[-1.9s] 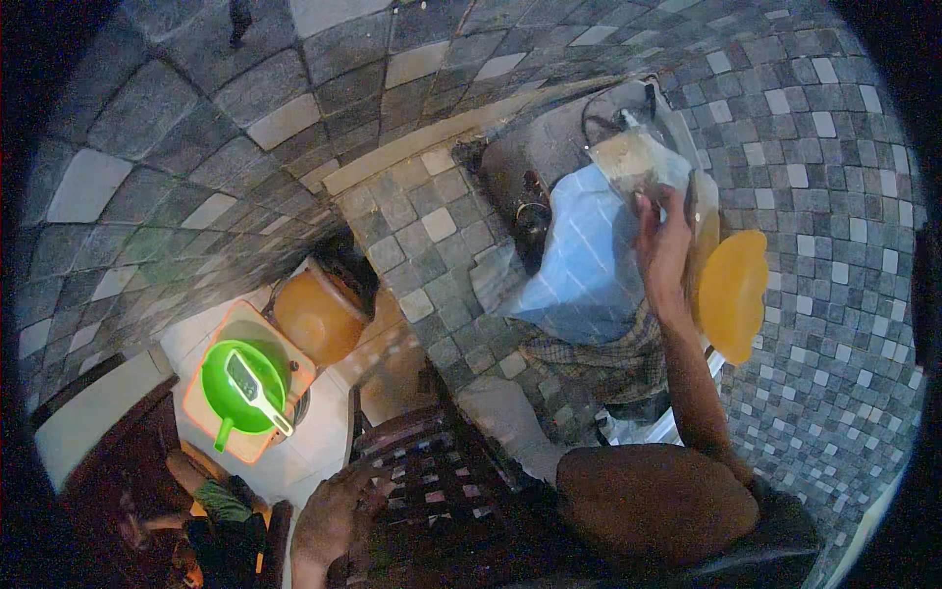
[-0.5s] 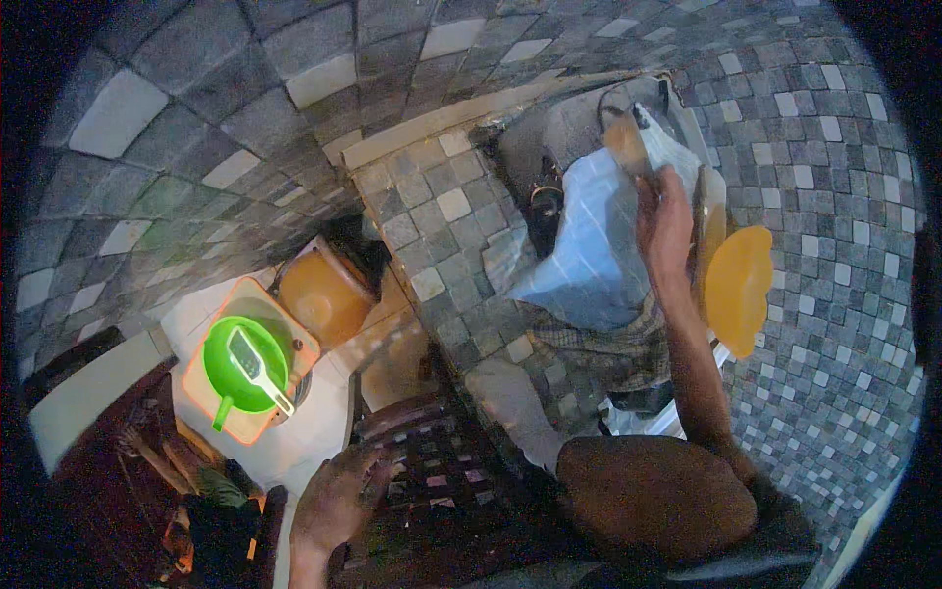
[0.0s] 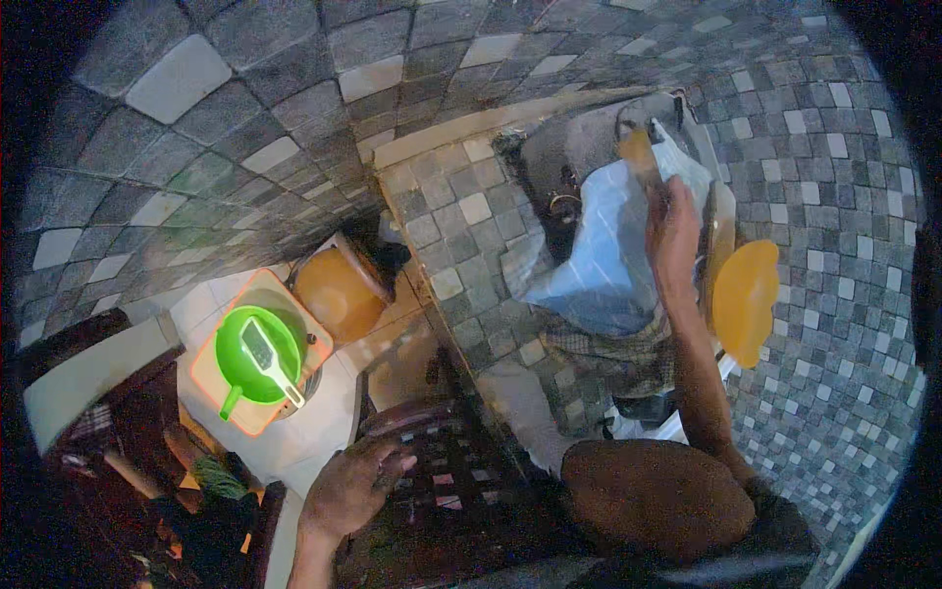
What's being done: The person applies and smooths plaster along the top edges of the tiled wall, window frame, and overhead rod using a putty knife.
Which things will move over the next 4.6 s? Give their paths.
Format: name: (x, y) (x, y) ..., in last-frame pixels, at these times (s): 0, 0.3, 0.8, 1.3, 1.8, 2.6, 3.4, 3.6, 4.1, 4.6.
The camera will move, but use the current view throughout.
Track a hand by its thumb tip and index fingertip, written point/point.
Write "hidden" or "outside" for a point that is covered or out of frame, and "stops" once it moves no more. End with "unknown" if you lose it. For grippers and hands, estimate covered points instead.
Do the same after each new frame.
metal putty knife: (639, 156) (651, 142) (557, 51) (582, 75) (579, 10) (672, 27) (579, 543) (531, 562) (479, 544) (551, 497)
left hand: (407, 460)/(399, 448) (406, 467)/(403, 439) (413, 458)/(406, 435) (413, 455)/(410, 433) (410, 459)/(412, 434) (434, 485)/(423, 444) (444, 534)/(425, 505) (470, 534)/(457, 511) (432, 535)/(412, 515) (429, 522)/(407, 494)
right hand: (657, 197)/(662, 187) (657, 169)/(658, 173) (565, 81)/(575, 75) (583, 95)/(596, 93) (578, 52)/(585, 47) (697, 67)/(677, 71) (580, 557)/(569, 557) (512, 572)/(522, 565) (465, 553)/(467, 543) (556, 509)/(559, 504)

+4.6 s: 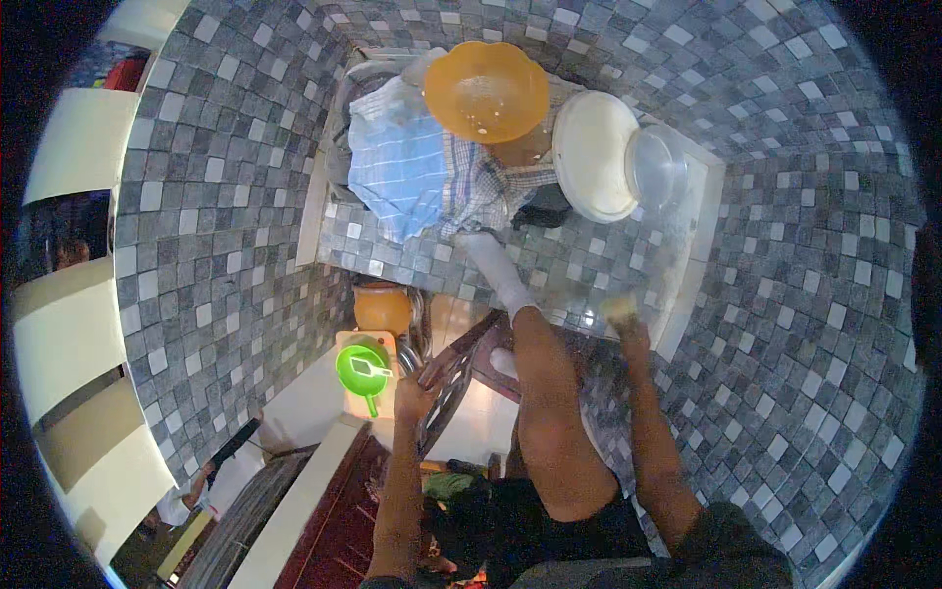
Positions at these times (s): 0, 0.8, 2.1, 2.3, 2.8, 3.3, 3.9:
metal putty knife: (621, 314) (650, 324) (704, 378) (813, 333) hidden hidden hidden
left hand: (453, 373)/(441, 365) (448, 370)/(434, 361) (403, 297)/(380, 285) (445, 220)/(419, 203) unknown
right hand: (631, 322)/(637, 316) (642, 334)/(648, 334) (713, 392)/(715, 399) (815, 351)/(808, 361) unknown

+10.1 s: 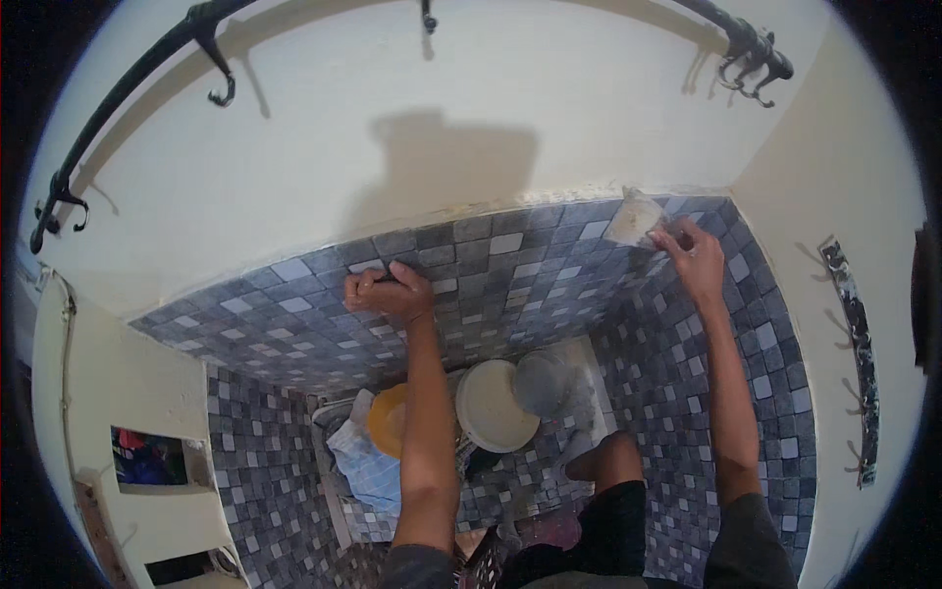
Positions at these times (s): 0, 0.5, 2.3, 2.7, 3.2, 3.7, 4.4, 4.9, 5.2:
metal putty knife: (640, 222) (659, 221) (641, 435) (586, 464) (429, 554) (464, 567) (472, 584) (496, 543) (499, 549)
left hand: (390, 260)/(374, 271) (388, 263)/(374, 274) (392, 493)/(395, 484) outside outside/(410, 574) outside/(440, 587) outside outside unknown
right hand: (650, 235)/(668, 229) (671, 205)/(675, 210) (636, 454)/(620, 456) (588, 463)/(574, 460) (436, 563)/(422, 572) (469, 567)/(454, 585) (441, 573)/(439, 570) (493, 548)/(494, 563) (514, 550)/(509, 568)

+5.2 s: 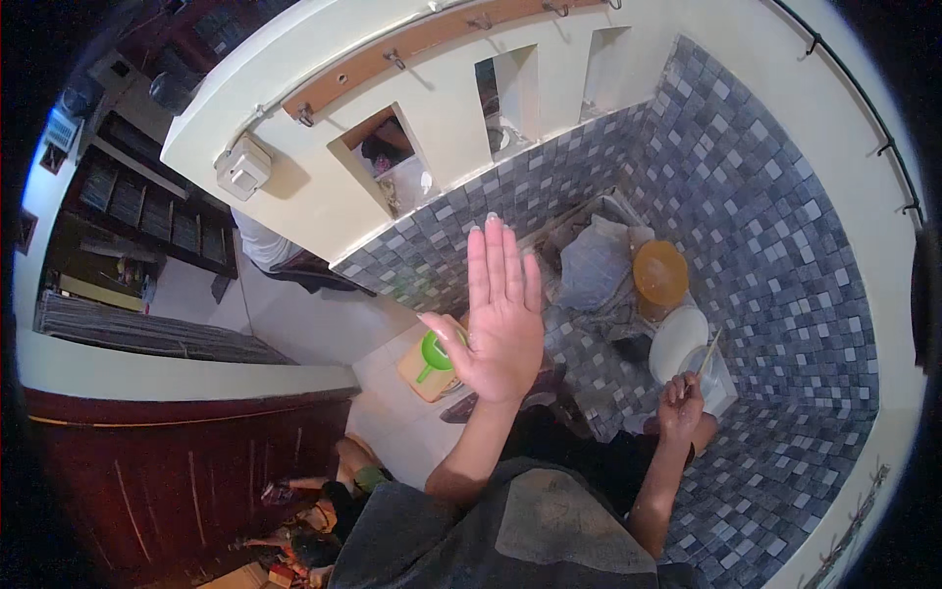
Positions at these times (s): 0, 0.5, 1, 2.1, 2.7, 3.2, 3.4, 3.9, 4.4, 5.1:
metal putty knife: (706, 358) (694, 384) (705, 383) (663, 293) (663, 309) (638, 308) (636, 304) (679, 394) (846, 394) hidden
left hand: (414, 311)/(476, 227) (526, 315)/(518, 300) (502, 276)/(499, 260) (666, 299)/(670, 291) (668, 313)/(668, 307) (645, 312)/(636, 309) (644, 310)/(633, 307) (690, 405)/(683, 401) (857, 292)/(856, 267) unknown
right hand: (701, 372)/(691, 375) (692, 395)/(682, 394) (699, 405)/(692, 401) (742, 405)/(793, 357) (751, 426)/(803, 385) (695, 423)/(736, 400) (651, 420)/(688, 396) (658, 410)/(664, 398) (849, 404)/(847, 401) unknown

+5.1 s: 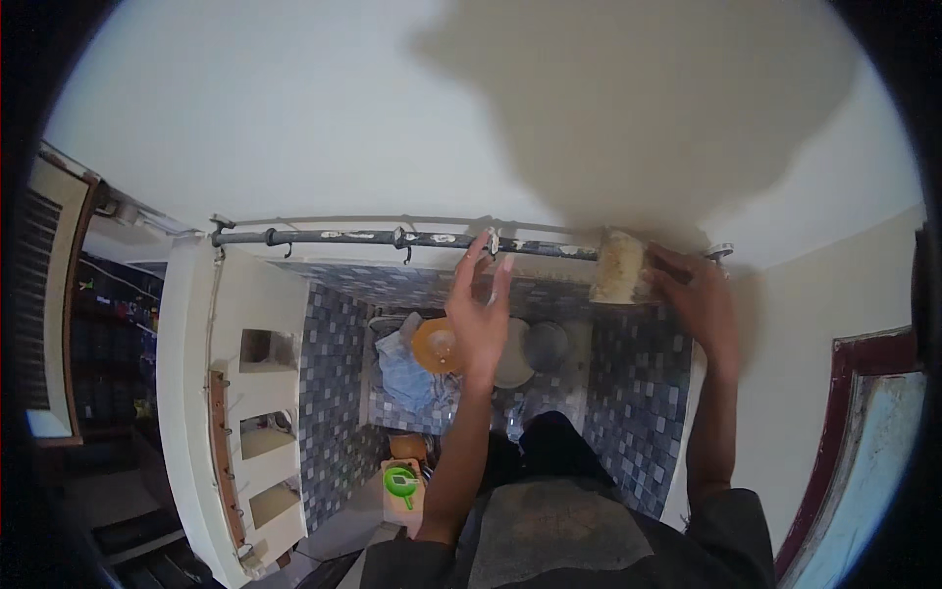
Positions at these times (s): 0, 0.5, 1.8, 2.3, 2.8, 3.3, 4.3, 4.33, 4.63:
metal putty knife: (629, 269) (629, 274) (587, 269) (598, 266) (625, 286) (609, 288) (557, 266) stops
left hand: (505, 263)/(481, 236) (500, 245)/(494, 238) (497, 250)/(491, 236) (497, 247)/(491, 234) (495, 250)/(490, 237) (495, 249)/(490, 236) (496, 248)/(492, 230) (496, 247)/(492, 228) (483, 296)/(475, 271)
right hand: (658, 278)/(665, 250) (649, 272)/(651, 248) (623, 261)/(623, 242) (626, 271)/(631, 244) (636, 285)/(640, 258) (629, 279)/(634, 255) (592, 264)/(599, 239) (581, 264)/(590, 238) (586, 259)/(592, 236)

